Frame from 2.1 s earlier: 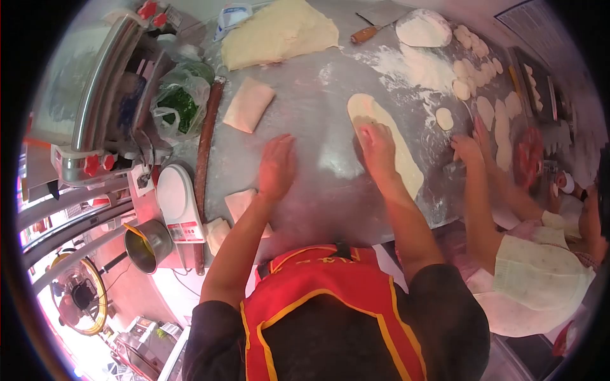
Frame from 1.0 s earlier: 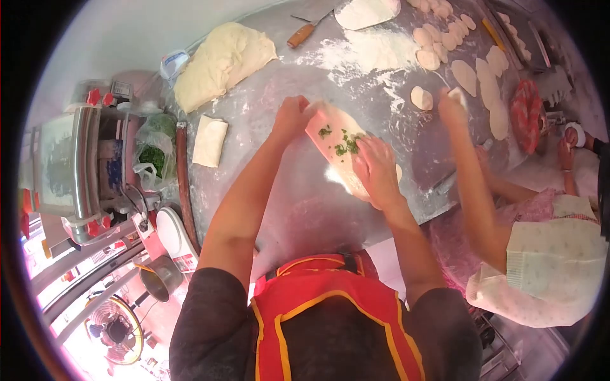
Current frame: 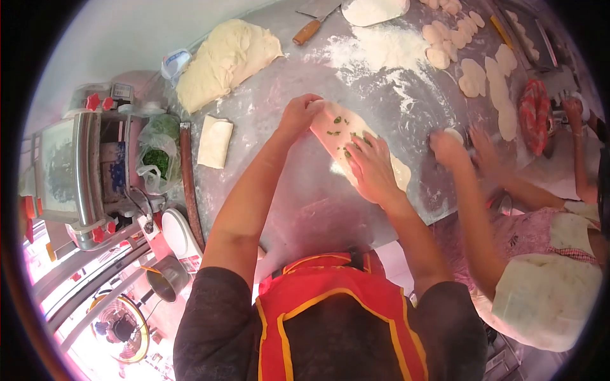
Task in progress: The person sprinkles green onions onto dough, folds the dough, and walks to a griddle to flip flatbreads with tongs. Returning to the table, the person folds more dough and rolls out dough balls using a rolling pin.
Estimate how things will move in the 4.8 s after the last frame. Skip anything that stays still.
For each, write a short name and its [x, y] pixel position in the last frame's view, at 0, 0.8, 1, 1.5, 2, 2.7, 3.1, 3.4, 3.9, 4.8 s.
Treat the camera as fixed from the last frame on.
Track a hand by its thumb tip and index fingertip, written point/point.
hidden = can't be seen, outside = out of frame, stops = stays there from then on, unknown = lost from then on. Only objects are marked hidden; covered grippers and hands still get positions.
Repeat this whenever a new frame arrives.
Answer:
flattened dough piece: [355, 146] [365, 158] [364, 163] [362, 166] [375, 177] [387, 180] [384, 174] [381, 176] [278, 166] [273, 151]
handful of chopped green onions: [347, 138] [364, 155] [364, 155] [368, 162] hidden hidden hidden hidden hidden hidden
left hand: [320, 106]/[321, 104] [336, 124]/[340, 115] [355, 157]/[359, 147] [338, 152]/[330, 138] [357, 176]/[361, 166] [373, 183]/[372, 168] [376, 174]/[361, 163] [380, 180]/[367, 167] [274, 169]/[264, 162] [273, 150]/[272, 139]
right hand: [353, 162]/[349, 147] [376, 179]/[375, 163] [378, 163]/[376, 146] [361, 129]/[348, 112] [384, 154]/[382, 147] [401, 202]/[411, 193] [386, 187]/[389, 180] [394, 182]/[400, 167] [387, 109]/[406, 95] [304, 142]/[305, 126]

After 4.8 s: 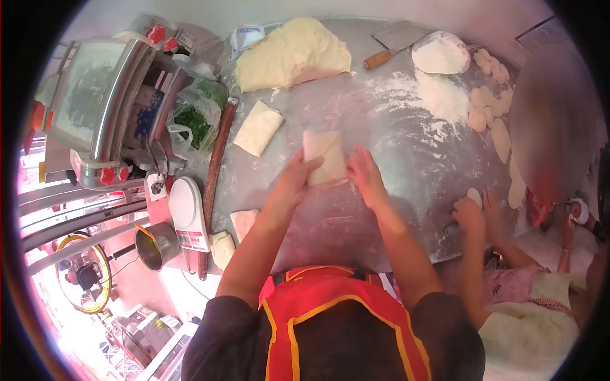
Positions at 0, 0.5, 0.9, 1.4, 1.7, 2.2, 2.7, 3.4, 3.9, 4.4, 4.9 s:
flattened dough piece: [325, 158] [341, 174] [342, 182] [338, 168] [336, 174] [337, 174] [315, 206] [336, 180] [334, 191] [335, 190] [327, 171]
left hand: [322, 157]/[321, 146] [329, 173]/[319, 154] [345, 161]/[339, 132] [337, 187]/[336, 163] [327, 144]/[321, 138] [332, 189]/[334, 170] [277, 198]/[274, 188] [332, 160]/[326, 155] [327, 208]/[329, 189] [325, 180]/[324, 171] [331, 174]/[328, 150]
right hand: [350, 159]/[352, 145] [358, 168]/[364, 152] [335, 151]/[341, 130] [329, 189]/[336, 165] [351, 152]/[358, 140] [338, 186]/[343, 166] [301, 199]/[295, 187] [349, 163]/[353, 158] [337, 208]/[334, 191] [350, 204]/[348, 198] [365, 170]/[355, 169]

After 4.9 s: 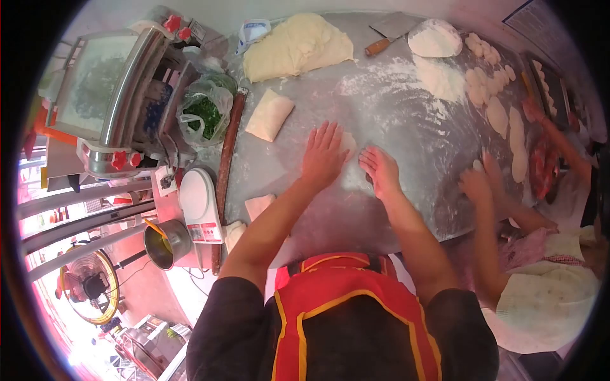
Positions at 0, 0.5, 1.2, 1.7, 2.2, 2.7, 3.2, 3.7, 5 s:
left hand: [345, 152]/[340, 128] [343, 154]/[336, 133] [227, 336]/[217, 333] [202, 353]/[198, 352] [220, 361]/[223, 360] [133, 342]/[134, 340] [123, 336]/[124, 334] [112, 335]/[113, 334] [144, 365]/[145, 365]
right hand: [376, 146]/[365, 148] [357, 134]/[360, 120] [242, 184]/[238, 163] [155, 304]/[147, 302] [148, 342]/[145, 342] [133, 303]/[132, 300] [108, 314]/[107, 314] [106, 314]/[106, 315] [115, 330]/[115, 330]

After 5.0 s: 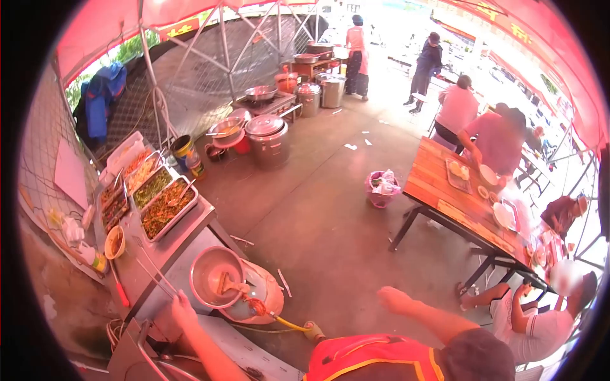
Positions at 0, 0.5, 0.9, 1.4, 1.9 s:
metal tongs: [158, 273] [352, 346] [402, 380] outside outside
left hand: [177, 295]/[179, 294] outside/[366, 379] unknown
right hand: [380, 303]/[379, 297] [363, 380]/[349, 375] unknown

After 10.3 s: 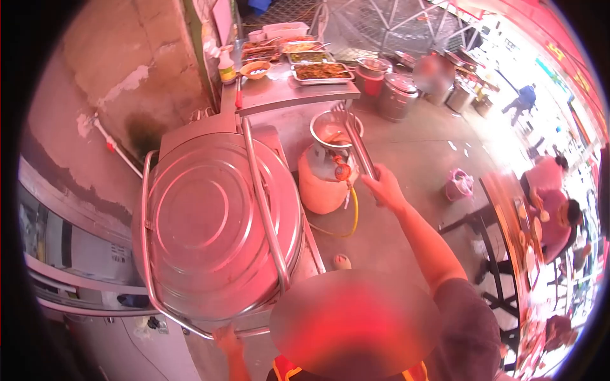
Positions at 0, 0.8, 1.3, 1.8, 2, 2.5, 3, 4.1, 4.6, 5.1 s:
metal tongs: [358, 145] [287, 78] [308, 79] hidden hidden hidden hidden hidden hidden hidden
left hand: [236, 334]/[230, 325] [296, 295]/[281, 303] [297, 337]/[284, 338] outside outside outside outside outside unknown
right hand: [362, 178]/[368, 175] [291, 95]/[294, 90] [190, 108]/[188, 103] outside unknown

